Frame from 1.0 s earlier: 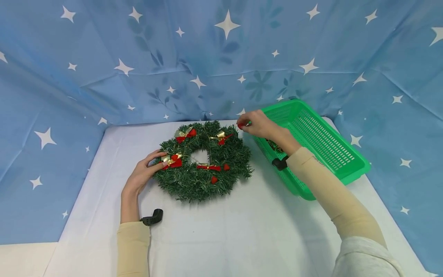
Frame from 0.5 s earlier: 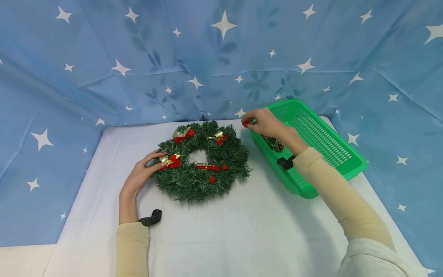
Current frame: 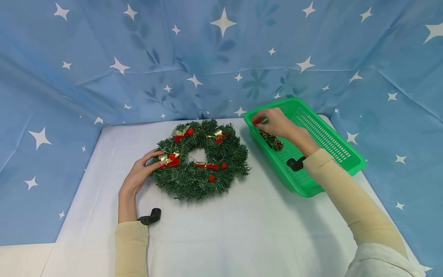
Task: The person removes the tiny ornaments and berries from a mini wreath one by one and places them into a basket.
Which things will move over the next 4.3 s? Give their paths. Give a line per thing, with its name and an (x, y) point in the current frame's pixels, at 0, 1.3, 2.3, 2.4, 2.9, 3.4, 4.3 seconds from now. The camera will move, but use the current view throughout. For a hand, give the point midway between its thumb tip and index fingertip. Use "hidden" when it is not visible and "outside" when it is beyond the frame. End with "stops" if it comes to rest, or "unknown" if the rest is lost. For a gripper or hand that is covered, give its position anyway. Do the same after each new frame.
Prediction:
small red berry ornament: (257, 122) (270, 133) (274, 145) stops
right hand: (258, 124) (273, 135) (275, 150) stops

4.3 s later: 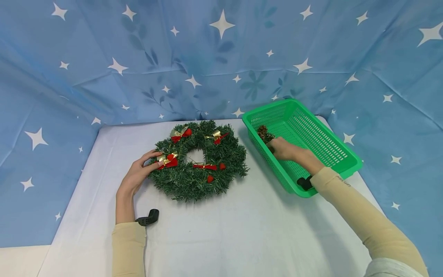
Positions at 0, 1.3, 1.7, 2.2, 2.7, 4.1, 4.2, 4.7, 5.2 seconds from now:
right hand: (275, 149) (274, 143) (271, 144) (265, 146) (259, 150) (243, 155) (241, 156) (238, 158) (232, 162)

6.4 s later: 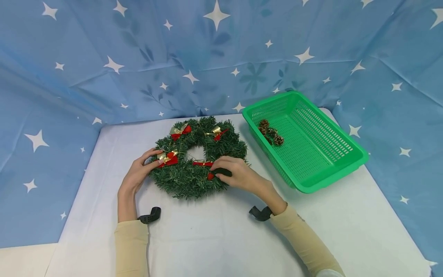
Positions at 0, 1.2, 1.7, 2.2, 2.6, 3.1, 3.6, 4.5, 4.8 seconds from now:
small red berry ornament: (210, 176) (210, 178) (211, 178) (215, 176) (218, 176) (218, 174) (221, 171) (237, 161) (241, 157)
right hand: (217, 173) (211, 182) (212, 181) (215, 178) (217, 178) (219, 176) (221, 173) (238, 163) (242, 159)

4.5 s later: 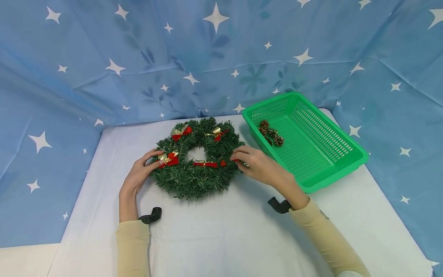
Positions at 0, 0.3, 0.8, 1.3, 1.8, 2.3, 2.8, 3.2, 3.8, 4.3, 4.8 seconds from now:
small red berry ornament: (237, 161) (241, 157) (250, 151) (263, 141) (268, 137) (274, 135) (275, 137) (276, 139) (274, 143) hidden hidden
right hand: (238, 163) (242, 159) (251, 153) (264, 145) (270, 140) (276, 138) (276, 141) (276, 142) (276, 148) (284, 151) (283, 149)

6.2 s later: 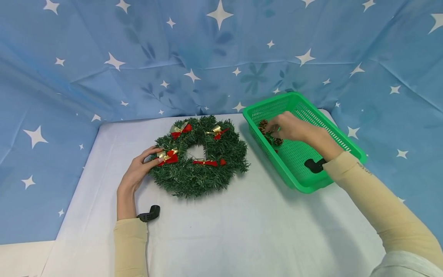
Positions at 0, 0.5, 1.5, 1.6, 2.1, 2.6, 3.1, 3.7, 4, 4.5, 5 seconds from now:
right hand: (274, 134) (267, 131) (243, 142) (241, 143) (232, 150) (226, 155) (223, 159) (222, 161) (222, 163) (223, 162) (225, 157)

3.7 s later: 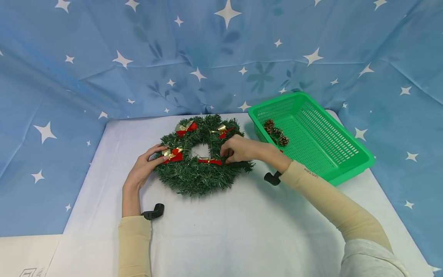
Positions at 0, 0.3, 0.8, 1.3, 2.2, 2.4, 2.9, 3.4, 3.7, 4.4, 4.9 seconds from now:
small red berry ornament: (226, 160) (226, 159) (227, 156) (228, 154) (237, 147) (240, 145) (248, 142) (257, 137) (262, 136) (273, 134) (278, 134)
right hand: (227, 161) (227, 163) (228, 161) (230, 157) (240, 150) (243, 148) (252, 144) (260, 140) (266, 137) (277, 135) (282, 135)

